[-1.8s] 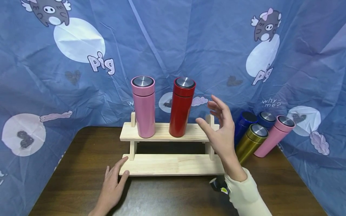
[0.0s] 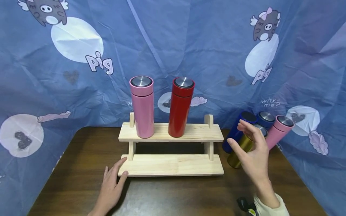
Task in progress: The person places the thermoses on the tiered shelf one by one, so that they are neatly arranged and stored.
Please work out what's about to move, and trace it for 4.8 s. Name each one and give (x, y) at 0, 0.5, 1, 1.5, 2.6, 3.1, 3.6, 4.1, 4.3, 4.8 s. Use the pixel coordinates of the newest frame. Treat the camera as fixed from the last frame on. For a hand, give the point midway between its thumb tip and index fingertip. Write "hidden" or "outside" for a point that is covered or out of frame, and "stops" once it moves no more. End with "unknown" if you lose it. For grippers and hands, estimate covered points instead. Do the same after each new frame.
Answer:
right hand: (230, 129) (242, 128) (250, 125) (251, 125) (247, 129) (247, 129) (246, 130) (247, 129) (247, 129) (250, 128)

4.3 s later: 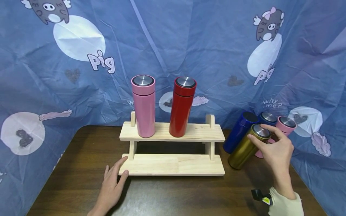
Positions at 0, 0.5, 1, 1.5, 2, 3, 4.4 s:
gold thermos: (248, 146) (250, 146) (249, 146) (247, 139) (245, 133) (233, 119) (212, 110)
right hand: (249, 129) (252, 128) (252, 127) (251, 121) (249, 113) (235, 95) (212, 87)

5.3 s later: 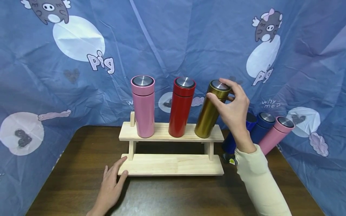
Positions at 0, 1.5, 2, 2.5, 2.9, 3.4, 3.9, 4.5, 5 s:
right hand: (210, 87) (228, 97) (238, 108) (250, 116) (263, 121) (275, 124) (278, 124) (277, 125) (275, 126)

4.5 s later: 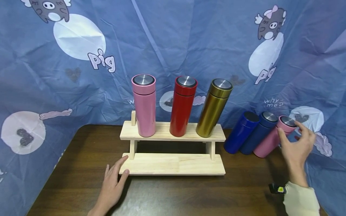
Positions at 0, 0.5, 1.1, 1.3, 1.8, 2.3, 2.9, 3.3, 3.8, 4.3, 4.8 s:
pink thermos: (274, 137) (274, 137) (274, 137) (274, 137) (275, 138) (280, 139) (283, 141) (275, 142) (260, 146) (244, 149) (232, 149)
right hand: (280, 124) (277, 126) (277, 126) (276, 125) (278, 126) (285, 128) (289, 129) (282, 131) (266, 134) (251, 137) (237, 136)

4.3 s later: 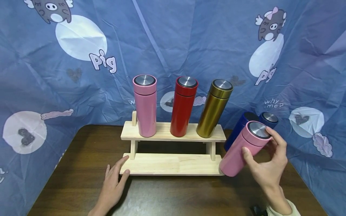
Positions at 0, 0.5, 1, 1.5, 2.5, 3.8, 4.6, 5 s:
pink thermos: (245, 149) (232, 149) (219, 146) (206, 146) (180, 147) (154, 144) (145, 145) (144, 145)
right hand: (251, 137) (237, 137) (222, 134) (208, 133) (180, 134) (155, 130) (146, 133) (144, 133)

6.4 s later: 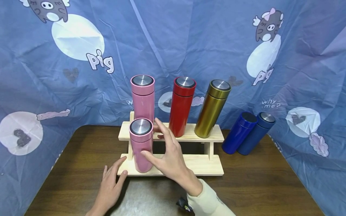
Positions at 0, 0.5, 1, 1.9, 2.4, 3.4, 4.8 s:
right hand: (148, 135) (159, 138) (172, 141) (198, 139) (220, 130) (257, 120) (259, 122)

